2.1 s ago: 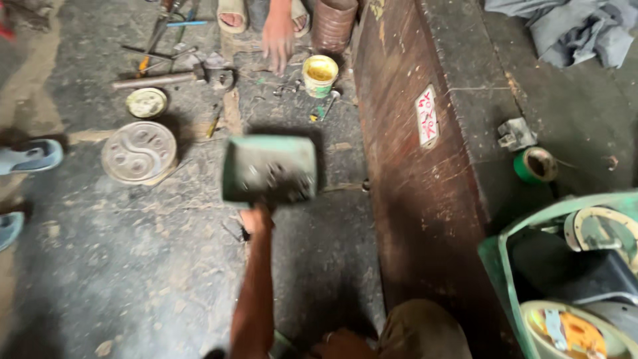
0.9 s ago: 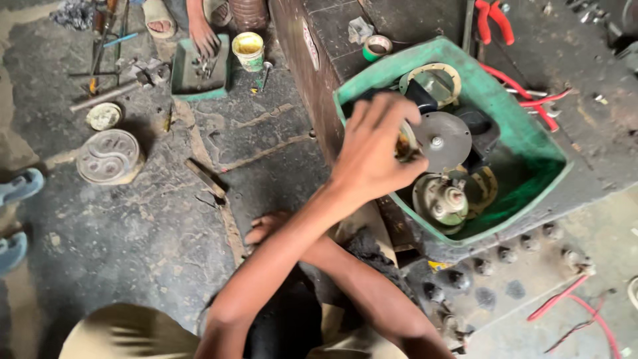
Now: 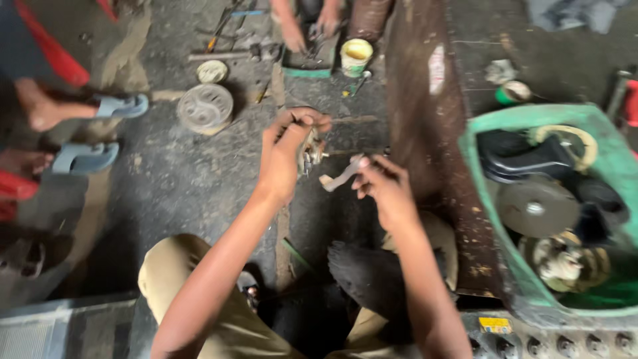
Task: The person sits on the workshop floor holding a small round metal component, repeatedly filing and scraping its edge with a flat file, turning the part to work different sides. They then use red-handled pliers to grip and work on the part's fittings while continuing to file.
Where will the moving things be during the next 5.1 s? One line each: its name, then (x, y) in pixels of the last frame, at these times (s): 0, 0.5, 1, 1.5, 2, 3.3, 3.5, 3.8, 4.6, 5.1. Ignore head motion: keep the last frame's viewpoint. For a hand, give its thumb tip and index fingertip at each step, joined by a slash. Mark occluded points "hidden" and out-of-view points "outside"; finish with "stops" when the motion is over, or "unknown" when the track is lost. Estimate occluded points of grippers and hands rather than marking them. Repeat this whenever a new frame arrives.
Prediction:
round metal horn housing with orange coil: (308, 150) (291, 152) (289, 157) (296, 165) (285, 172) (295, 179) (302, 180) (299, 175) (241, 145) outside
flat gray abrasive filing strip: (341, 177) (310, 183) (300, 189) (310, 198) (298, 211) (303, 227) (302, 223) (299, 216) (293, 196) (285, 179)
left hand: (307, 116)/(321, 114) (296, 132)/(303, 127) (301, 148)/(306, 133) (307, 153)/(322, 129) (299, 150)/(324, 127) (302, 192)/(330, 154) (305, 168)/(332, 157) (291, 195)/(314, 150) (235, 122)/(258, 121) outside
right hand: (362, 163)/(354, 160) (322, 159)/(313, 159) (317, 167)/(310, 163) (317, 176)/(311, 179) (309, 188)/(306, 191) (322, 194)/(314, 199) (313, 202)/(313, 194) (326, 192)/(323, 197) (316, 180)/(317, 173) (281, 155)/(289, 154)

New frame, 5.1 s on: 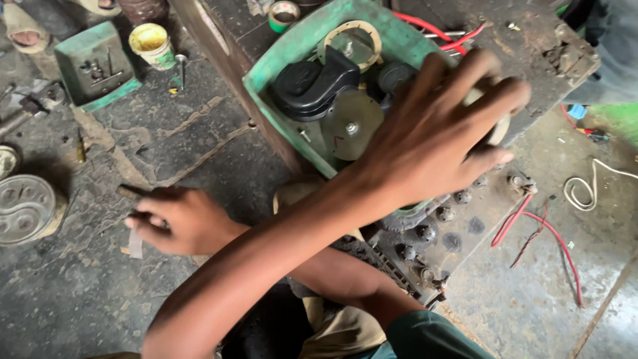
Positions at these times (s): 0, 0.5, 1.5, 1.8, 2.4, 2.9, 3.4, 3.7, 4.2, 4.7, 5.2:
round metal horn housing with orange coil: (488, 120) (458, 98) stops
round silver horn housing with stud: (387, 165) (387, 165) (411, 97) (167, 173) (150, 201) (144, 198) (161, 250) (145, 249) (133, 276) (139, 244) (145, 228)
flat gray abrasive filing strip: (136, 241) (130, 236) hidden hidden (212, 223) (223, 237) (233, 248) (200, 275) (189, 291) (189, 268) (195, 271)
left hand: (510, 155)/(519, 97) (515, 54)/(515, 51) (399, 68)/(398, 44) (105, 172)/(121, 168) (178, 215)/(152, 204) (161, 216)/(151, 208) (184, 259)/(160, 209) (126, 273)/(159, 221) (110, 311)/(137, 230) (92, 266)/(147, 192) (152, 244)/(153, 195)
right hand: (106, 225)/(119, 214) (104, 248)/(126, 232) (152, 244)/(159, 227) (176, 210)/(164, 185) (196, 195)/(193, 206) (192, 205)/(191, 203) (211, 236)/(203, 225) (197, 250)/(194, 246) (175, 260)/(186, 265) (192, 241)/(188, 239) (194, 232)/(184, 228)

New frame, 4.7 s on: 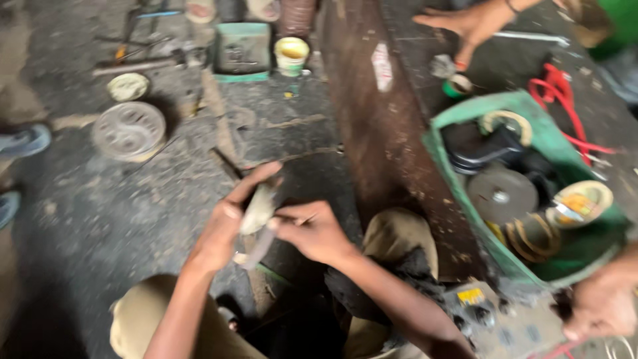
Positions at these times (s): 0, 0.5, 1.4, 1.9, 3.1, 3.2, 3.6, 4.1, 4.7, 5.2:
round silver horn housing with stud: (259, 207) (270, 197) (264, 218) (258, 239) (266, 205) (268, 218) (265, 208) (264, 209) stops
flat gray abrasive filing strip: (258, 247) (262, 252) (268, 262) (268, 290) hidden hidden hidden hidden hidden hidden
left hand: (234, 208)/(275, 168) (278, 213)/(281, 173) (264, 230)/(292, 184) (249, 262)/(289, 219) (280, 214)/(285, 188) (284, 232)/(291, 201) (280, 221)/(288, 192) (285, 216)/(291, 186) (283, 205)/(291, 181) (280, 205)/(287, 184)
right hand: (271, 225)/(268, 222) (287, 218)/(283, 211) (282, 231)/(282, 234) (279, 265)/(280, 258) (280, 228)/(286, 222) (277, 232)/(287, 230) (284, 226)/(285, 222) (283, 228)/(287, 225) (284, 226)/(289, 219) (277, 228)/(280, 221)

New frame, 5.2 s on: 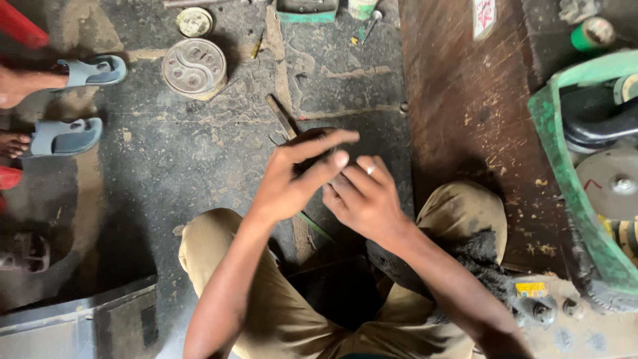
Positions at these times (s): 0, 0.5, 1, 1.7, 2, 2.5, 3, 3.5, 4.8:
round silver horn housing with stud: (317, 160) (320, 163) (286, 143) (325, 159) (321, 157) (321, 158) (319, 156) (321, 167) (316, 170)
flat gray abrasive filing strip: hidden (309, 197) (344, 162) (338, 172) (329, 178) (327, 179) (330, 180) (322, 200) hidden
left hand: (339, 161)/(348, 140) (335, 154)/(344, 135) (251, 117)/(298, 108) (329, 144)/(340, 124) (325, 138)/(332, 124) (329, 142)/(331, 122) (329, 151)/(333, 129) (334, 174)/(337, 152) (313, 175)/(328, 163)
right hand: (331, 185)/(334, 178) (327, 188)/(344, 193) (368, 159)/(357, 154) (353, 163)/(353, 148) (351, 175)/(342, 161) (333, 177)/(332, 158) (339, 172)/(337, 161) (331, 178)/(328, 190) (325, 188)/(325, 185)

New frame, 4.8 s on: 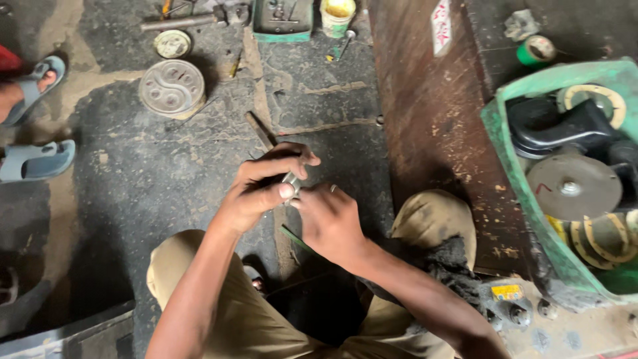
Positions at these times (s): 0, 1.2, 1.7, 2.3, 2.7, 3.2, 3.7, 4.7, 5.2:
round silver horn housing with stud: (290, 184) (296, 182) (295, 185) (291, 189) (295, 185) (299, 178) (303, 173) (274, 162) (293, 172)
flat gray abrasive filing strip: hidden hidden (292, 214) (286, 223) (293, 217) (295, 212) (304, 207) (327, 196) (332, 186)
left hand: (286, 190)/(302, 177) (300, 200)/(313, 177) (290, 195)/(309, 177) (281, 200)/(304, 189) (287, 198)/(309, 183) (298, 192)/(316, 173) (308, 190)/(324, 169) (262, 141)/(297, 130) (292, 156)/(313, 139)
right hand: (301, 202)/(300, 199) (314, 198)/(306, 193) (307, 198)/(299, 200) (303, 205)/(294, 209) (311, 199)/(305, 205) (309, 196)/(303, 201) (316, 191)/(314, 193) (341, 181)/(340, 184) (342, 174)/(346, 159)

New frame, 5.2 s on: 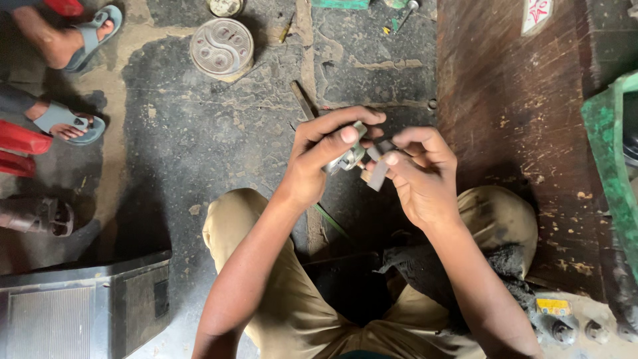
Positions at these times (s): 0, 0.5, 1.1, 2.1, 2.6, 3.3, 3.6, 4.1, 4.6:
round silver horn housing with stud: (346, 150) (342, 145) (357, 154) (353, 157) (348, 163) (356, 167) (358, 154) (368, 148) (367, 161)
flat gray abrasive filing strip: (380, 170) (367, 172) (380, 184) (369, 199) (364, 207) (351, 207) (345, 207) (370, 201) (405, 185)
left hand: (349, 132)/(371, 116) (343, 127)/(363, 112) (364, 130)/(378, 118) (364, 163)/(371, 140) (356, 186)/(370, 159) (360, 177)/(370, 159) (364, 155)/(376, 137) (346, 163)/(364, 108) (355, 174)/(385, 125)
right hand: (393, 158)/(400, 143) (377, 168)/(376, 144) (383, 153)/(377, 139) (370, 174)/(369, 165) (364, 184)/(352, 186) (362, 189)/(353, 195) (370, 180)/(368, 174) (376, 172)/(374, 175) (378, 185)/(371, 184)

